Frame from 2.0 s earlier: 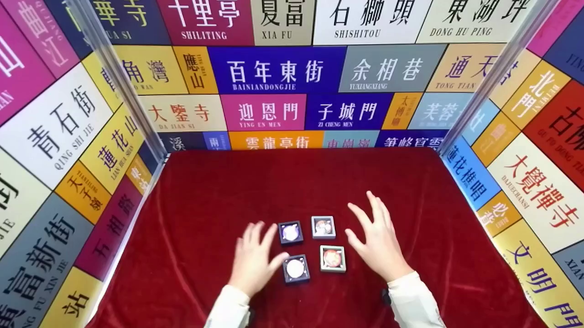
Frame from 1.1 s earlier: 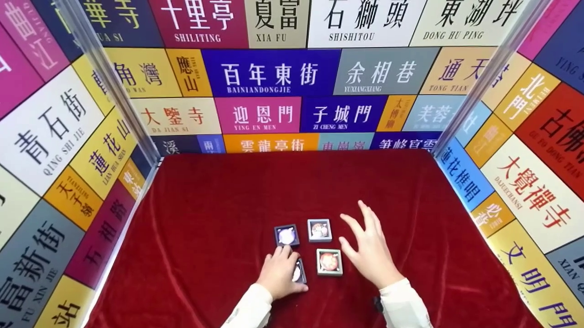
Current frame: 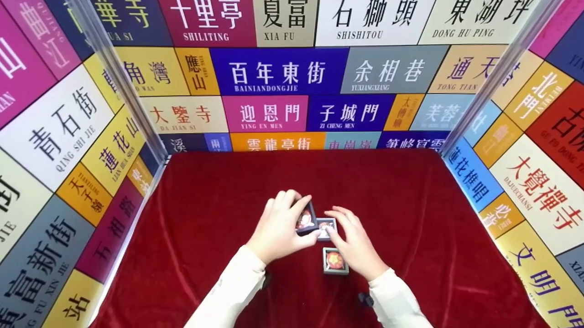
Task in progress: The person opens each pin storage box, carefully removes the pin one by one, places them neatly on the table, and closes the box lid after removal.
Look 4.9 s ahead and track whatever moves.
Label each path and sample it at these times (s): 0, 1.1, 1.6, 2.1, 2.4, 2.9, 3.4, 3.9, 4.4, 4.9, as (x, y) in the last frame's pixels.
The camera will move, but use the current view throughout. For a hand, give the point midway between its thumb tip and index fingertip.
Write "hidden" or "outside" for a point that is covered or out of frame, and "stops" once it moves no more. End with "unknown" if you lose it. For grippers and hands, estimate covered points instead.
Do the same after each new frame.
red round pin: (305, 220) (314, 214) (315, 218) (315, 218) (311, 219) (311, 226) (309, 224) (303, 222) (296, 213) (304, 207)
left hand: (320, 211) (331, 209) (333, 215) (332, 213) (326, 212) (327, 222) (327, 220) (323, 219) (315, 203) (302, 197)
right hand: (331, 216) (321, 203) (322, 207) (321, 207) (316, 203) (316, 208) (316, 206) (311, 209) (308, 207) (312, 198)

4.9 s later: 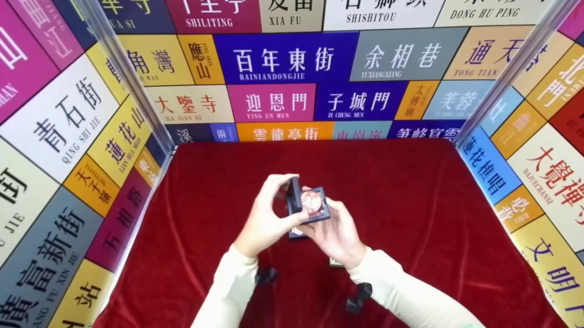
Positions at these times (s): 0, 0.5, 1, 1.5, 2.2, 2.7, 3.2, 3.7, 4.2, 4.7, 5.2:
dark square pin box: (308, 203) (309, 199) (309, 197) (305, 200) (316, 205) (315, 203) (310, 200) (308, 201) (308, 201) (292, 189) (280, 175)
red round pin: (311, 201) (312, 198) (312, 196) (315, 200) (335, 183) (371, 171) (368, 178) (361, 187) (360, 192) stops
left hand: (309, 190) (301, 189) (303, 189) (305, 191) (311, 194) (308, 194) (303, 193) (303, 193) (302, 193) (286, 181) (276, 169)
right hand: (320, 191) (323, 187) (332, 178) (317, 197) (339, 179) (373, 167) (370, 175) (363, 185) (362, 189) stops

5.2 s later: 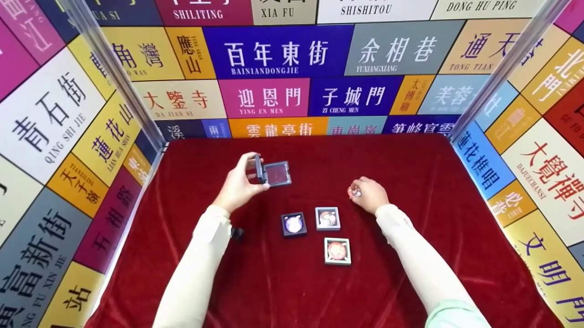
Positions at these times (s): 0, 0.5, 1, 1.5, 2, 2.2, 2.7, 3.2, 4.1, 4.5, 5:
dark square pin box: (274, 173) (272, 179) (271, 184) (266, 187) stops
dark square pin box: (294, 224) (294, 224) (294, 224) (294, 224) (294, 224) (294, 224) (300, 223) (299, 223) (300, 214) (299, 208) (297, 202)
purple round pin: (294, 224) (294, 224) (294, 224) (294, 224) (294, 224) (294, 224) (298, 223) (297, 224) (298, 215) (298, 209) (296, 203)
left hand: (269, 166) (267, 175) (265, 180) (270, 167) (309, 188) (312, 204) (311, 217) (307, 222) (308, 212) (310, 203) (311, 199)

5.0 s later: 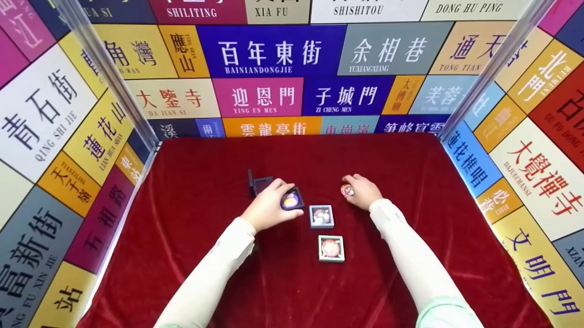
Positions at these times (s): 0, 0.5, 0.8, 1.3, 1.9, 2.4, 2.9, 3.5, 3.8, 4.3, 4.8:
dark square pin box: (291, 199) (288, 193) (284, 191) (279, 187) (282, 188) (291, 192) (296, 194) (299, 202) (302, 204) (298, 199) (304, 203)
purple round pin: (290, 200) (287, 194) (283, 191) (279, 188) (282, 189) (291, 192) (296, 194) (298, 203) (301, 205) (297, 201) (303, 204)
left hand: (304, 196) (301, 188) (298, 185) (295, 181) (299, 182) (306, 185) (312, 188) (320, 199) (323, 202) (319, 195) (323, 198)
right hand: (350, 185) (355, 185) (356, 180) (362, 177) (355, 165) (311, 180) (309, 184) (311, 191) (314, 192) (310, 190) (311, 187)

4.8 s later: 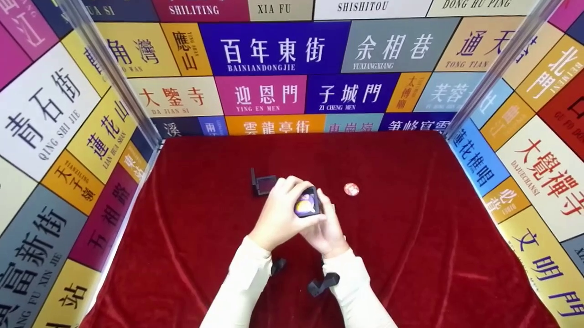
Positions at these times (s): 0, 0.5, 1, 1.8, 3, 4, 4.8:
dark square pin box: (307, 203) (309, 204) (309, 204) (309, 202) (305, 197) (299, 201) (275, 198)
purple round pin: (306, 204) (309, 206) (308, 206) (305, 202) (309, 197) (341, 173) (371, 187)
left hand: (326, 197) (329, 200) (328, 201) (323, 191) (300, 184) (298, 188) (276, 184)
right hand: (314, 186) (317, 185) (316, 183) (318, 184) (323, 180) (343, 169) (375, 183)

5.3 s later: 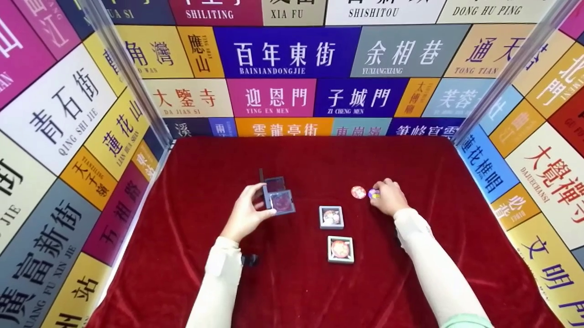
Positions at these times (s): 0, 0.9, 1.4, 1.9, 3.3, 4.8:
light gray pin box: (331, 217) (331, 217) (331, 215) (331, 215) (309, 215) (322, 218)
left hand: (277, 193) (275, 201) (269, 202) (264, 203) (313, 209) (331, 223)
right hand: (380, 192) (367, 187) (342, 213) (342, 214) (316, 214) (320, 211)

